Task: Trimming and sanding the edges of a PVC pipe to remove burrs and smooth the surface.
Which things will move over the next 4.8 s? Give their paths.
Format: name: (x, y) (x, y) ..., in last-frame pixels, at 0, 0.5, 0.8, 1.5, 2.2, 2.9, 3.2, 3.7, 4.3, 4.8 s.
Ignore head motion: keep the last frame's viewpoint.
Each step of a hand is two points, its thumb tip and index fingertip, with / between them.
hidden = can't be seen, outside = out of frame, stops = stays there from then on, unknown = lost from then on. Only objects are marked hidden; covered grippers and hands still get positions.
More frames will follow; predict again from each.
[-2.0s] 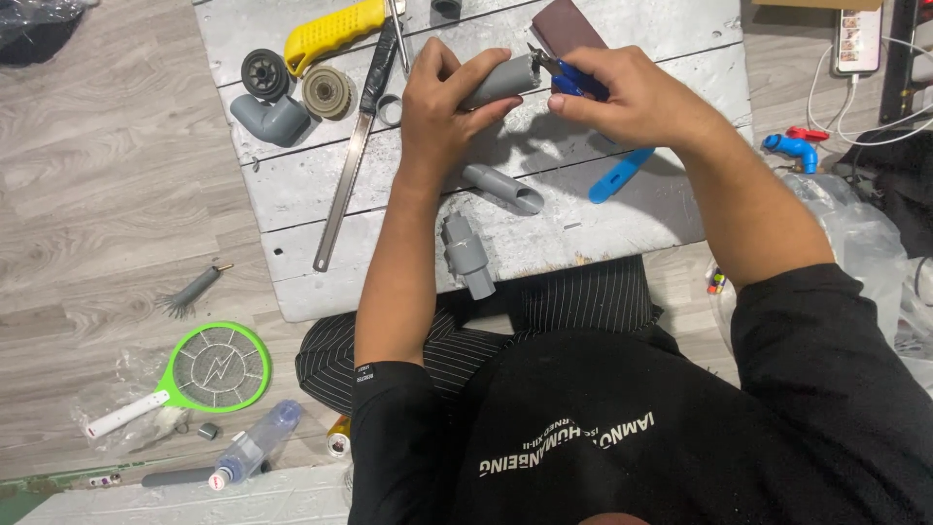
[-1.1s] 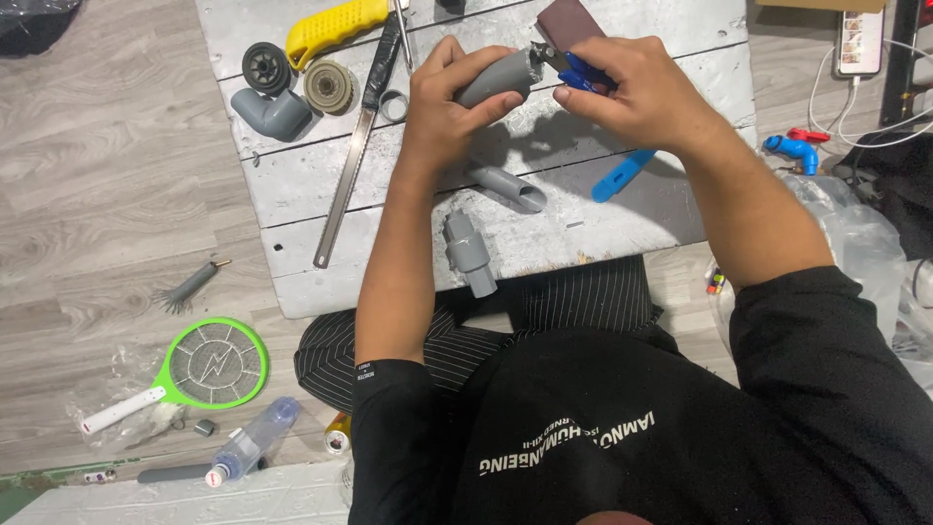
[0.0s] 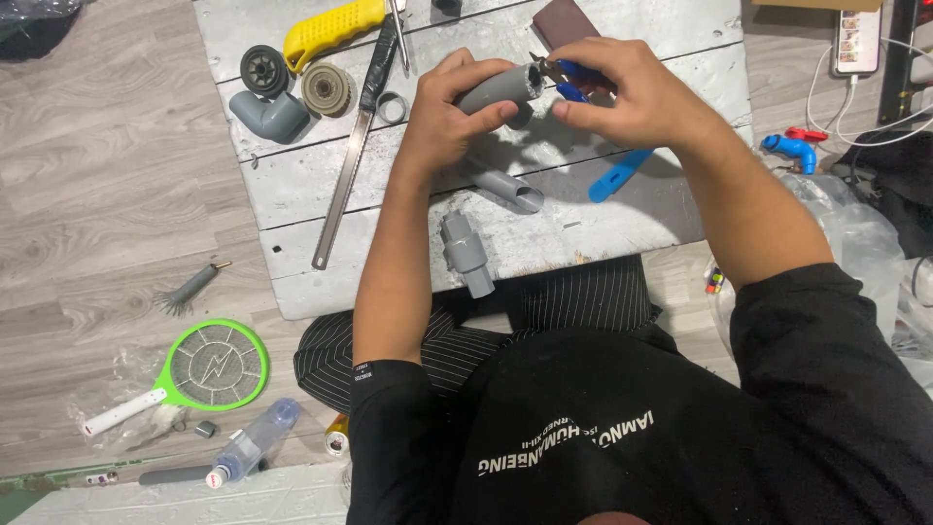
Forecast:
gray PVC tee pipe with jagged ends: (490, 92) (489, 96) (489, 95) (493, 94) (488, 95) (490, 84) (477, 70) (486, 71) stops
blue-handled flush cutters: (574, 80) (575, 86) (577, 82) (576, 78) (576, 80) (579, 60) (586, 50) (566, 75) stops
left hand: (520, 114)/(514, 72) (524, 119)/(514, 71) (519, 119)/(514, 76) (518, 117)/(500, 84) (516, 116)/(498, 84) (510, 91)/(501, 80) (507, 79)/(485, 64) (517, 88)/(484, 61) (522, 83)/(482, 52) (518, 79)/(491, 36)
right hand: (558, 115)/(547, 73) (564, 118)/(554, 92) (563, 112)/(554, 72) (559, 115)/(554, 62) (561, 109)/(561, 73) (557, 75)/(571, 42) (565, 84)/(570, 17) (556, 108)/(545, 56) (552, 121)/(556, 67) (560, 128)/(555, 81)

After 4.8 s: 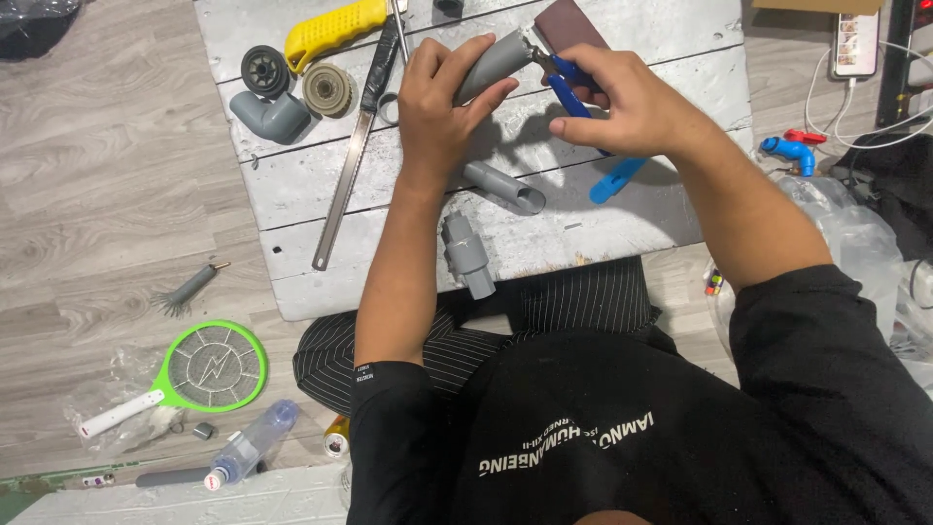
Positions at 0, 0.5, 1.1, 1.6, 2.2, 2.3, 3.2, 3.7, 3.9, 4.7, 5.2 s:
blue-handled flush cutters: (567, 80) (565, 85) (563, 77) (574, 68) (587, 58) (587, 58) (583, 68) (582, 74) (582, 76) (581, 81) (586, 71)
left hand: (517, 81)/(490, 38) (519, 79)/(491, 36) (515, 72)/(484, 34) (519, 84)/(495, 42) (514, 73)/(492, 29) (510, 72)/(491, 27) (517, 80)/(506, 38) (520, 84)/(507, 44) (517, 86)/(507, 47) (514, 93)/(510, 57) (524, 84)/(505, 50)
right hand: (559, 130)/(553, 83) (552, 131)/(552, 91) (550, 111)/(556, 100) (565, 106)/(546, 74) (568, 74)/(568, 37) (572, 80)/(572, 34) (563, 81)/(576, 36) (565, 91)/(606, 82) (569, 89)/(598, 75) (578, 92)/(597, 77) (584, 75)/(598, 56)

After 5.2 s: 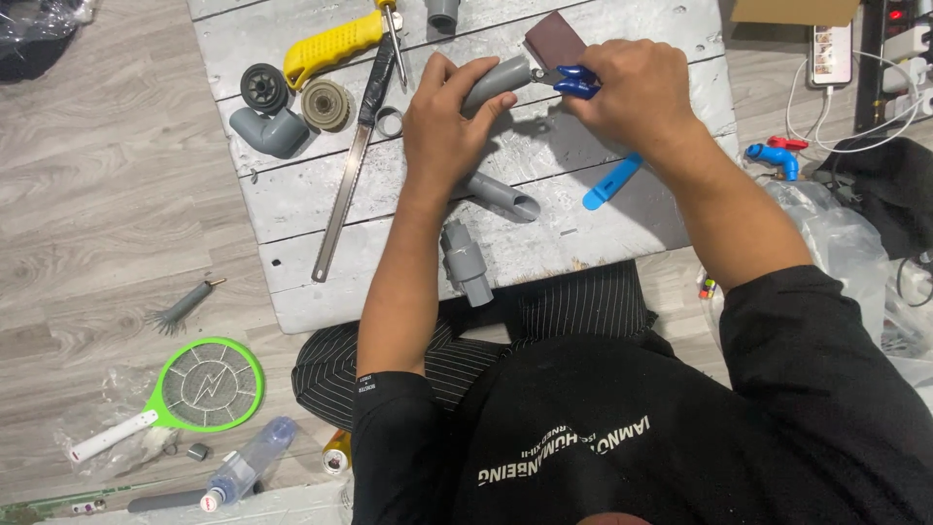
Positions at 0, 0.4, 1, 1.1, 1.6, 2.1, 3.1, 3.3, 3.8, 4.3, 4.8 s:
gray PVC tee pipe with jagged ends: (487, 86) (492, 83) (487, 82) (483, 83) (479, 74) (476, 81) (483, 88) (487, 94) (486, 94) (494, 105) (489, 96)
blue-handled flush cutters: (573, 82) (572, 71) (580, 75) (588, 67) (570, 82) (559, 96) (563, 87) (563, 86) (561, 89) (570, 99) (578, 80)
left hand: (513, 96)/(494, 63) (514, 86)/(478, 58) (513, 89)/(493, 49) (506, 87)/(487, 40) (497, 90)/(493, 47) (493, 97)/(495, 55) (504, 100)/(496, 60) (509, 103)/(495, 67) (511, 104)/(494, 68) (512, 119)/(505, 83) (509, 97)/(503, 64)
right hand: (572, 85)/(584, 67) (568, 66)/(588, 68) (563, 80)/(575, 73) (566, 78)/(581, 72) (565, 103)/(572, 71) (561, 125)/(564, 66) (559, 95)/(561, 72) (568, 93)/(561, 61) (543, 96)/(573, 79) (568, 97)/(581, 92) (561, 80)/(575, 75)

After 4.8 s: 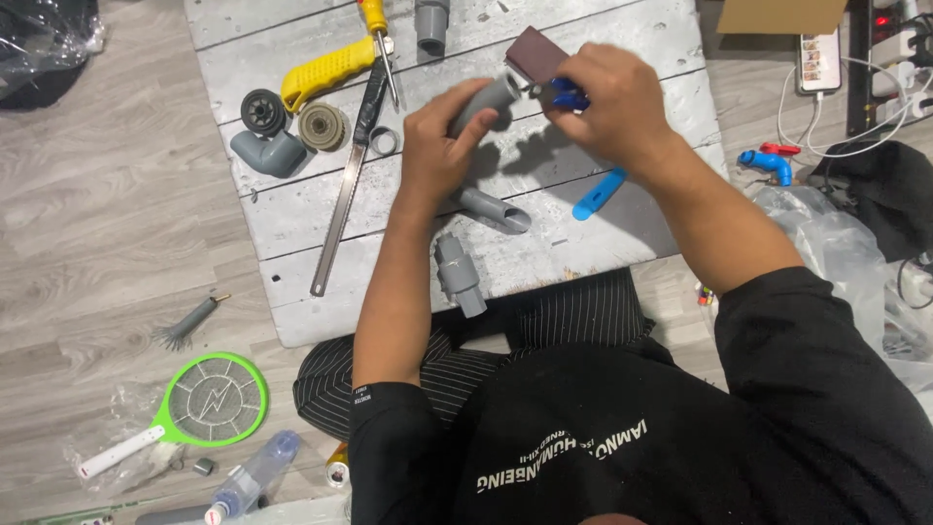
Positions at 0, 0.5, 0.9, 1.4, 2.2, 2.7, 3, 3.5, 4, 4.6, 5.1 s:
gray PVC tee pipe with jagged ends: (477, 111) (467, 100) (456, 92) (462, 100) (467, 103) (466, 101) (442, 84) (451, 92) (455, 94) stops
blue-handled flush cutters: (563, 93) (549, 100) (544, 90) (536, 96) (537, 112) (537, 106) (529, 104) (528, 118) (531, 126) (536, 117) (535, 104)
left hand: (495, 111)/(490, 80) (488, 107)/(474, 78) (436, 84)/(464, 77) (441, 85)/(475, 83) (445, 90)/(481, 80) (449, 89)/(480, 77) (453, 91)/(450, 65) (466, 99)/(459, 73) (475, 106)/(461, 76) (487, 107)/(457, 65) (484, 101)/(459, 65)
right hand: (547, 93)/(560, 88) (545, 116)/(551, 70) (525, 103)/(539, 48) (531, 122)/(532, 54) (526, 145)/(523, 107) (525, 129)/(532, 103) (517, 136)/(518, 86) (514, 152)/(521, 116) (517, 151)/(527, 143) (519, 144)/(539, 143) (523, 122)/(542, 111)

